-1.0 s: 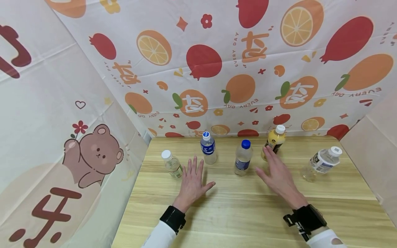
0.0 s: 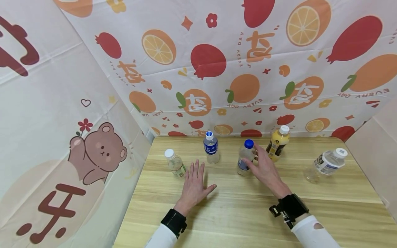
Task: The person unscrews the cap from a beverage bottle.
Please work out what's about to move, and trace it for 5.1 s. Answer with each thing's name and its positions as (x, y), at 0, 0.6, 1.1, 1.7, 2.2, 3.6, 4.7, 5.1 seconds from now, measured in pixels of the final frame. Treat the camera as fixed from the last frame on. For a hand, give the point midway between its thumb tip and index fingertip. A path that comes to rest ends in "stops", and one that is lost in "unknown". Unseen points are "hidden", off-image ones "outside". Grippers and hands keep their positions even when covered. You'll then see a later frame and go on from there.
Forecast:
clear bottle with dark blue label: (246, 158) (245, 159) (242, 162) (237, 164) (235, 167) (230, 177) stops
blue bottle cap: (249, 144) (255, 145) (257, 146) (252, 147) (250, 152) (251, 163) stops
left hand: (207, 177) (214, 172) (228, 167) (233, 166) (233, 169) (229, 180) (232, 183) (234, 185)
right hand: (249, 152) (252, 154) (250, 155) (245, 158) (247, 157) (246, 164) stops

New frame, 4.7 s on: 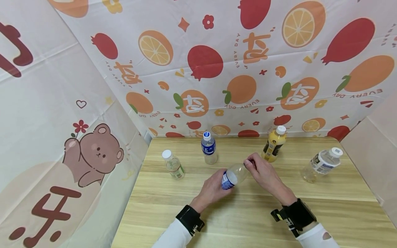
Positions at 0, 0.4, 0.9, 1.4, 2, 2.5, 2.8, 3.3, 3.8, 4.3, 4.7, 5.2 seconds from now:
left hand: (230, 183) (231, 185) (232, 189) (228, 183) (229, 184) (231, 187) (232, 188) (232, 189) (231, 191) (232, 189) (229, 183) (228, 184)

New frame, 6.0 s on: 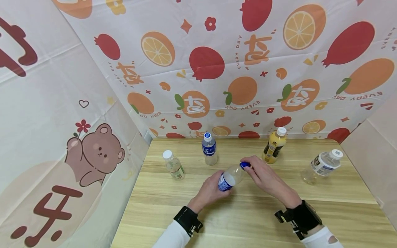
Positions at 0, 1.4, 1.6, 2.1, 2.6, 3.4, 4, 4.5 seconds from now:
blue bottle cap: (245, 165) (246, 167) (246, 168) (248, 167) (245, 166) (247, 166) (253, 164) (260, 181)
left hand: (229, 186) (227, 186) (227, 186) (228, 187) (226, 186) (227, 186) (224, 185) (221, 184)
right hand: (244, 167) (244, 169) (244, 169) (243, 169) (243, 167) (243, 168) (250, 167) (258, 184)

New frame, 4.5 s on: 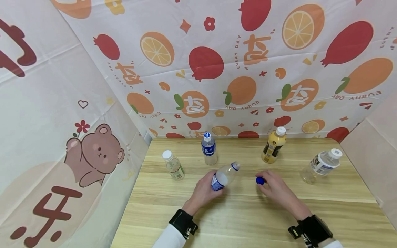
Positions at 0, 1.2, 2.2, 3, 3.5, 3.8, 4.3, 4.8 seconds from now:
clear bottle with dark blue label: (221, 179) (220, 178) (232, 177) (240, 163) (242, 150) stops
blue bottle cap: (260, 180) (262, 193) hidden (262, 194) stops
left hand: (220, 184) (219, 183) (232, 183) (222, 181) (211, 185) (209, 186) stops
right hand: (258, 184) (258, 193) (238, 172) (245, 157) (244, 142) (243, 140) (244, 141) (251, 143)

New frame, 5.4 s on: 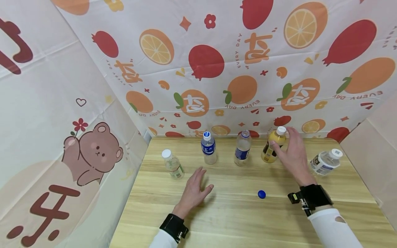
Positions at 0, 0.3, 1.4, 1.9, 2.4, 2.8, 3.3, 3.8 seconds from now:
yellow bottle with white cap: (274, 145) (274, 145) (274, 152) (266, 163) (247, 170) (240, 168) (236, 169) (234, 172)
right hand: (281, 135) (282, 133) (281, 145) (275, 157) (256, 162) (246, 162) (240, 164) (245, 161)

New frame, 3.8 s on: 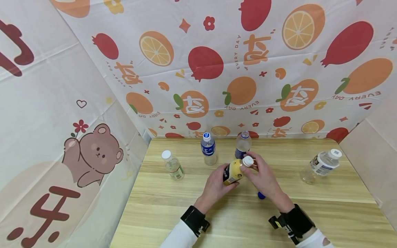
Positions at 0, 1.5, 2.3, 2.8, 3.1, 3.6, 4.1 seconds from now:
yellow bottle with white cap: (233, 172) (231, 183) (230, 186) (228, 189) (227, 189) (227, 188) (228, 181)
left hand: (233, 176) (231, 188) (232, 192) (232, 195) (231, 196) (231, 194) (227, 187)
right hand: (244, 161) (245, 174) (245, 175) (245, 177) (244, 178) (244, 178) (243, 171)

